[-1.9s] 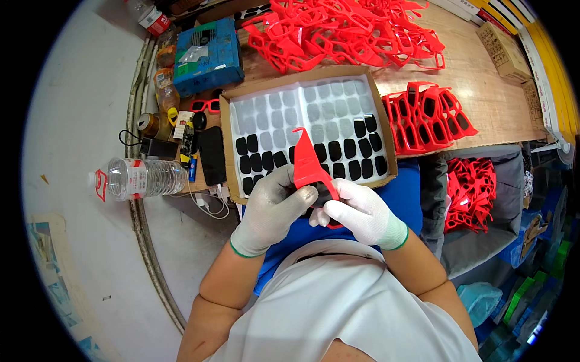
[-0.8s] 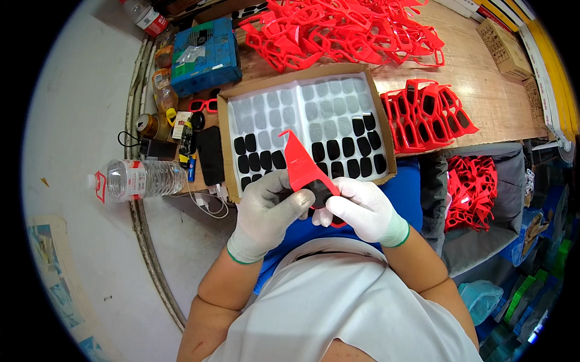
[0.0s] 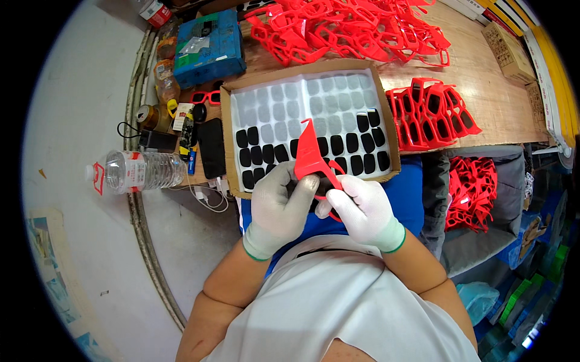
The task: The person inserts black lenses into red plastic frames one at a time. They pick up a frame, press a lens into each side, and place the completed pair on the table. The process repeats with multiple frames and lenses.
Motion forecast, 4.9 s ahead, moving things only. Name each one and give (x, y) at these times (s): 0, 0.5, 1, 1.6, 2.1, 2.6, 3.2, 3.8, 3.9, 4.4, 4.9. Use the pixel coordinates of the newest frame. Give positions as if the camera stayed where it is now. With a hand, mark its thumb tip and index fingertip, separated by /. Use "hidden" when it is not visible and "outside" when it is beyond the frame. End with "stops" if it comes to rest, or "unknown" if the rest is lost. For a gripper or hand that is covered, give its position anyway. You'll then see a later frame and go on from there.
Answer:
red sunglasses frame: (316, 168) (309, 188) (317, 167) (314, 183) (315, 174) (314, 167) (328, 168) (460, 106) (460, 105) (466, 110) (466, 110)
red sunglasses frame: hidden hidden hidden hidden hidden hidden hidden (289, 3) (290, 3) (308, 123) (277, 177)
black lens: (320, 184) (317, 205) (322, 182) (321, 200) (318, 188) (316, 180) (334, 173) hidden hidden hidden hidden
black lens: (362, 122) (362, 122) (362, 122) (362, 122) (362, 122) (362, 122) (362, 122) (362, 122) (362, 122) (360, 130) (357, 140)
left hand: (311, 178)/(315, 172) (309, 209)/(318, 197) (312, 177)/(316, 178) (308, 205)/(317, 199) (311, 192)/(316, 183) (313, 179)/(311, 174) (331, 182)/(332, 156) (284, 15)/(277, 6) (277, 12)/(276, 9) (303, 143)/(300, 137) (275, 202)/(279, 190)
right hand: (331, 193)/(325, 197) (333, 209)/(325, 211) (332, 194)/(330, 201) (327, 212)/(328, 219) (324, 203)/(326, 210) (322, 191)/(331, 201) (354, 175)/(362, 184) (462, 102)/(459, 112) (462, 100)/(460, 108) (357, 132)/(358, 122) (365, 153)/(366, 146)

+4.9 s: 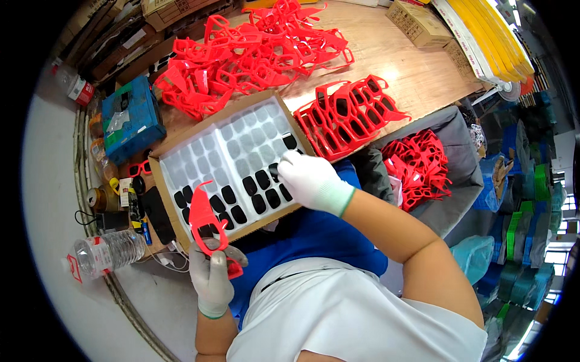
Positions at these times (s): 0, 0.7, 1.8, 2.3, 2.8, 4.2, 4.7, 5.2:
red sunglasses frame: (210, 231) (250, 231) (264, 241) (251, 246) (248, 244) (260, 242) stops
black lens: (275, 170) (255, 245) (268, 256) (255, 260) (252, 255) (263, 255) stops
left hand: (216, 253)/(217, 241) (253, 257)/(260, 245) (260, 270)/(268, 262) (250, 275)/(259, 263) (246, 269)/(255, 263) (258, 266)/(262, 263) (250, 266)/(258, 263) (254, 264)/(257, 258)
right hand: (288, 179)/(287, 173) (263, 239)/(252, 230) (278, 254)/(261, 253) (263, 256)/(253, 255) (261, 251)/(256, 256) (270, 250)/(255, 248) (264, 251)/(254, 252) (265, 250)/(257, 249)

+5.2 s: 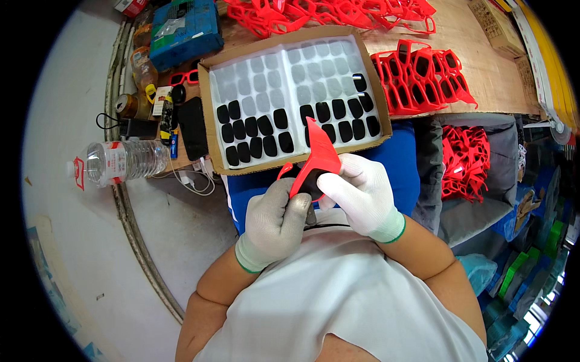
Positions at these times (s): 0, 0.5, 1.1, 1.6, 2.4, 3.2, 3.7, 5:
red sunglasses frame: (313, 167) (313, 169) (318, 165) (326, 167) (322, 163) (317, 151) (330, 176) (322, 141)
black lens: (313, 183) (314, 186) (321, 176) (328, 183) (322, 180) (321, 162) (340, 181) (345, 185)
black lens: (235, 110) (235, 110) (235, 110) (235, 110) (235, 110) (235, 110) (235, 110) (323, 161)
left hand: (301, 195)/(303, 191) (301, 197)/(311, 195) (305, 192)/(316, 183) (314, 194)/(322, 193) (310, 195)/(313, 184) (312, 180)/(311, 167) (315, 189)/(303, 179) (311, 157)/(320, 143)
right hand: (322, 180)/(310, 179) (326, 183)/(311, 182) (336, 167)/(318, 170) (345, 176)/(324, 172) (332, 183)/(318, 172) (322, 173)/(316, 171) (348, 182)/(347, 171) (339, 167)/(323, 170)

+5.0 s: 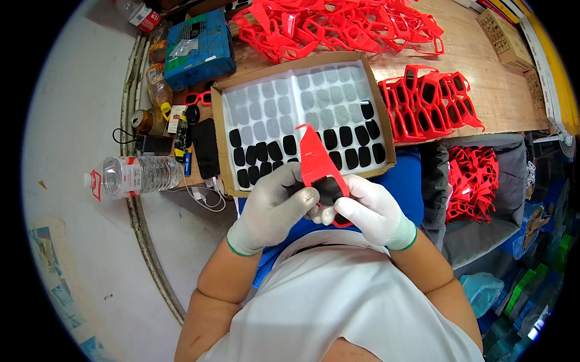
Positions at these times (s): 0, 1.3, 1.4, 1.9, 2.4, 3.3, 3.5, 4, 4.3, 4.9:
red sunglasses frame: (323, 176) (313, 183) (313, 180) (311, 200) (309, 183) (315, 200) (310, 201) (317, 178) (315, 173) (466, 101)
black lens: (326, 190) (319, 198) (320, 193) (320, 218) (315, 198) (324, 217) (321, 217) (320, 191) (312, 189) hidden
left hand: (312, 191)/(321, 176) (305, 201)/(314, 190) (305, 193)/(312, 188) (302, 221)/(316, 208) (306, 198)/(310, 195) (309, 222)/(321, 214) (307, 229)/(318, 216) (314, 195)/(313, 187) (317, 192)/(317, 165) (245, 3)/(254, 9)
right hand: (338, 200)/(323, 202) (329, 210)/(314, 204) (328, 206)/(315, 199) (334, 223)/(325, 223) (328, 208)/(318, 207) (326, 226)/(319, 222) (322, 231)/(322, 231) (323, 203)/(327, 211) (334, 193)/(325, 184) (471, 96)/(470, 99)

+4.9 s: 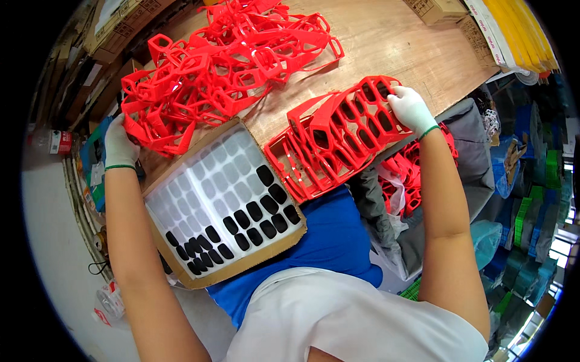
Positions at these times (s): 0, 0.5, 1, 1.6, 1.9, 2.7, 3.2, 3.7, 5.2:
red sunglasses frame: (140, 127) (130, 228) (201, 290) (207, 291) (239, 281) (248, 288) (265, 290) (251, 286) (244, 287)
black lens: (265, 175) (265, 175) (256, 213) (247, 261) (238, 282) (256, 287) (272, 289) (261, 290) (252, 289)
left hand: (121, 110)/(132, 107) (141, 269)/(147, 248) (204, 300)/(199, 280) (212, 299)/(214, 286) (239, 287)/(241, 274) (256, 304)/(260, 287) (262, 304)/(272, 294) (255, 305)/(258, 296) (253, 303)/(249, 289)
right hand: (391, 94)/(393, 95) (314, 173)/(308, 156) (265, 180)/(266, 175) (255, 262)/(249, 253) (251, 290)/(237, 284) (258, 287)/(258, 285) (280, 287)/(271, 284) (264, 288)/(271, 288) (255, 294)/(263, 290)

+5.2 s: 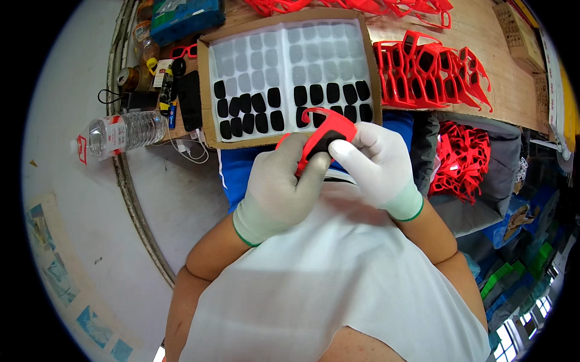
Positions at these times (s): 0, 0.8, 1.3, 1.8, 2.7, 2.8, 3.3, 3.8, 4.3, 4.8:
red sunglasses frame: (321, 138) (286, 145) (283, 152) (256, 159) (331, 108) (341, 104) (339, 125) (323, 136) (317, 132) (304, 137)
black lens: (326, 145) (292, 155) (286, 163) (255, 172) (345, 134) (350, 131) (351, 159) (344, 179) (339, 175) hidden
black lens: (219, 90) (219, 90) (219, 90) (219, 90) (248, 105) (252, 108) (282, 126) (321, 137) (318, 137) (310, 152)
left hand: (324, 158)/(322, 144) (283, 169)/(282, 151) (274, 175)/(275, 157) (258, 173)/(253, 174) (221, 99)/(220, 88) (219, 100)/(219, 88) (291, 130)/(292, 118) (308, 131)/(318, 125) (309, 137)/(315, 133) (300, 154)/(307, 146)
right hand: (333, 147)/(336, 153) (295, 158)/(291, 155) (292, 174)/(297, 158) (341, 142)/(338, 137) (357, 140)/(330, 123) (360, 137)/(328, 112) (352, 154)/(335, 113) (336, 150)/(318, 149) (333, 148)/(315, 144) (330, 163)/(319, 164)

